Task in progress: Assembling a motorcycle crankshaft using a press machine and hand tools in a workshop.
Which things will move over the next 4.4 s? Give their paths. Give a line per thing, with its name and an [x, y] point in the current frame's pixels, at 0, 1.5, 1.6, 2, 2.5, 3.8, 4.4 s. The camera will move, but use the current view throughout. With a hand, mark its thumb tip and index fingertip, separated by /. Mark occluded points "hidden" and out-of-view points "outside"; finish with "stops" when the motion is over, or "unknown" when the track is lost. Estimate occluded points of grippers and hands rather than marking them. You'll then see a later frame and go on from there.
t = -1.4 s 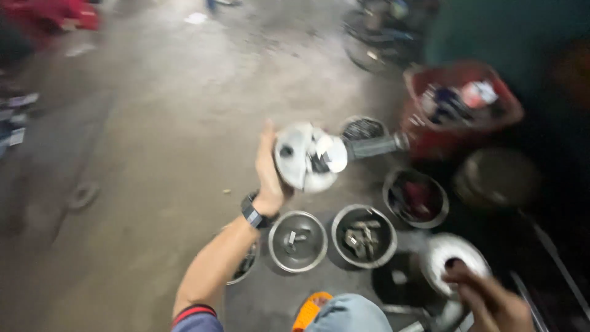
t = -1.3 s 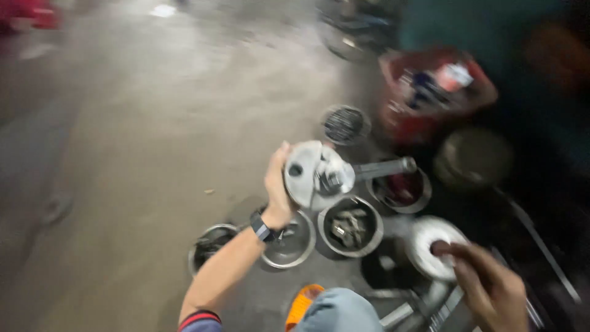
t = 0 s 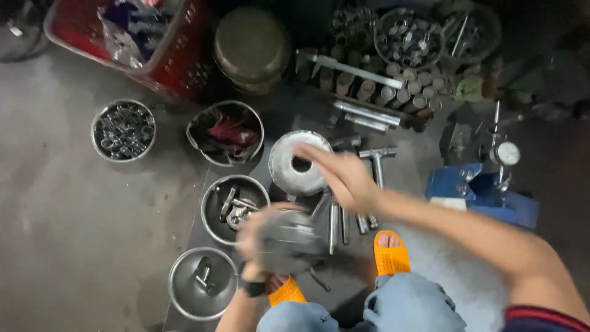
steel crankshaft half with crank pin: [289, 240] [341, 204] [342, 203] [272, 208] [288, 216] [295, 211] [281, 209]
dark steel connecting rod: [319, 208] hidden hidden [289, 197] hidden [313, 198] [299, 195]
left hand: [282, 217]/[300, 205] [335, 210]/[338, 204] [337, 207]/[340, 202] [244, 197]/[275, 182] [271, 200]/[289, 188] [270, 195]/[283, 195] [251, 195]/[281, 186]
right hand: [295, 180]/[272, 172] [294, 248]/[263, 237] [291, 255]/[266, 246] [344, 232]/[328, 217] [283, 238]/[274, 226] [288, 208]/[256, 168] [309, 231]/[281, 177]

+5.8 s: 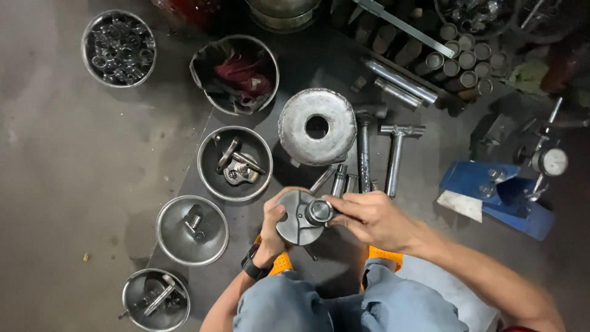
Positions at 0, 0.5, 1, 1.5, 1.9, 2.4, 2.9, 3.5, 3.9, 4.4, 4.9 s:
steel crankshaft half with crank pin: [301, 218] [297, 214] [273, 164] [322, 123] [324, 128] [319, 125] [321, 126] [322, 128] [327, 129] [331, 125] [325, 123]
dark steel connecting rod: [339, 213] [373, 184] [402, 198] [414, 183] [396, 154] [349, 127] [350, 128] [351, 130] [352, 128] [355, 125] outside
left hand: [284, 210]/[309, 191] [277, 207]/[304, 183] [250, 152]/[258, 114] [310, 108]/[314, 91] [311, 114]/[315, 105] [341, 143]/[331, 101] [341, 138]/[333, 112] [342, 140]/[332, 112] [343, 142]/[327, 100] [343, 144]/[331, 98] [464, 157]/[470, 16]
right hand: [332, 215]/[321, 198] [371, 197]/[360, 185] [390, 201]/[391, 194] [403, 182]/[407, 166] [389, 153]/[385, 153] [342, 132]/[344, 121] [346, 136]/[344, 124] [351, 138]/[346, 121] [345, 136]/[343, 118] [348, 129]/[346, 112] outside

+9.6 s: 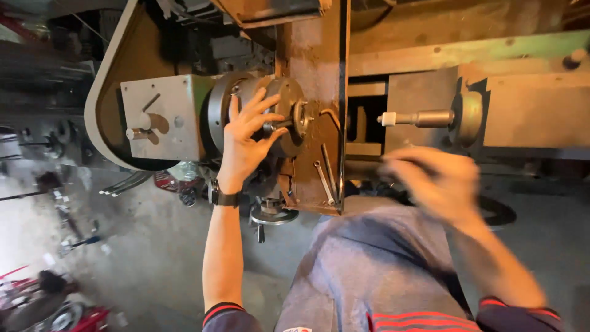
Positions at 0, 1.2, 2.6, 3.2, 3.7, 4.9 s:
dark steel connecting rod: [281, 123] [292, 120] hidden [304, 120] [297, 116] hidden
left hand: [286, 129]/[283, 122] [296, 121]/[294, 110] [318, 103]/[313, 100] [326, 120]/[320, 117] [317, 132]/[313, 126] [314, 138]/[313, 116]
right hand: [399, 158]/[395, 158] [302, 143]/[311, 99] [301, 145]/[311, 99] [303, 142]/[309, 103] [304, 142]/[310, 105] [322, 120]/[319, 116]

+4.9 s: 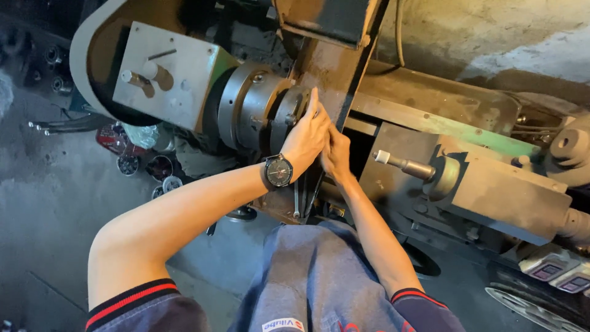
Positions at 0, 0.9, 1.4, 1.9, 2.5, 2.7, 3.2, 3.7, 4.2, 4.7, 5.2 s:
small silver wrench: [297, 198] [297, 198] [292, 199] [293, 183] [305, 133] [305, 134] [318, 144] [305, 134] [315, 146] [307, 131] [299, 174]
left hand: [315, 144]/[320, 125] [308, 158]/[317, 126] [259, 75]/[236, 43] [251, 73]/[238, 54] [245, 69]/[234, 59] [241, 73]/[230, 61] [221, 121]/[200, 101] [237, 81]/[223, 66] [223, 106]/[206, 87] [228, 96]/[217, 74] [231, 99]/[213, 76]
right hand: [321, 132]/[320, 128] [307, 147]/[312, 148] [285, 176]/[295, 171] [288, 184]/[292, 176] [302, 155]/[305, 135] [300, 154]/[303, 134] [313, 154]/[315, 137] [295, 155]/[297, 142] [307, 153]/[311, 132] [300, 154]/[296, 134] [299, 162]/[300, 160]

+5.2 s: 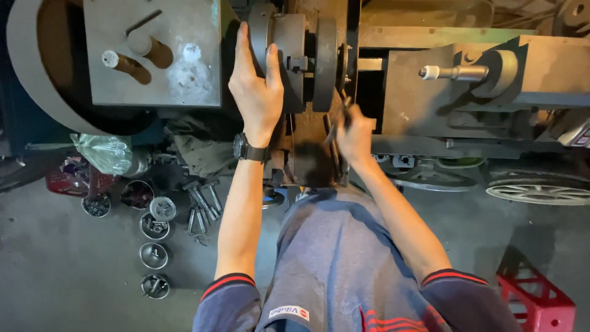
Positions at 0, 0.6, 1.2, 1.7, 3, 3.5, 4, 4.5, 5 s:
round machine chuck with fixture plate: [293, 63] [302, 59] [311, 54] [326, 58] [311, 55] [310, 55] [293, 62] [329, 51] [320, 54]
small silver wrench: [334, 131] [324, 150] stops
dark T-handle wrench: [333, 159] [333, 159] [397, 153] [397, 143] outside outside outside outside outside
left hand: [272, 50]/[243, 26] [275, 39]/[253, 20] [291, 29]/[268, 19] [283, 84]/[279, 74] outside/[279, 2] outside/[282, 3] [272, 100]/[252, 94] [294, 29]/[289, 15] [300, 8]/[280, 15]
right hand: [339, 114]/[338, 112] [340, 116]/[344, 117] [392, 152]/[390, 144] [389, 141]/[388, 135] outside outside/[356, 1] outside outside outside/[450, 19]

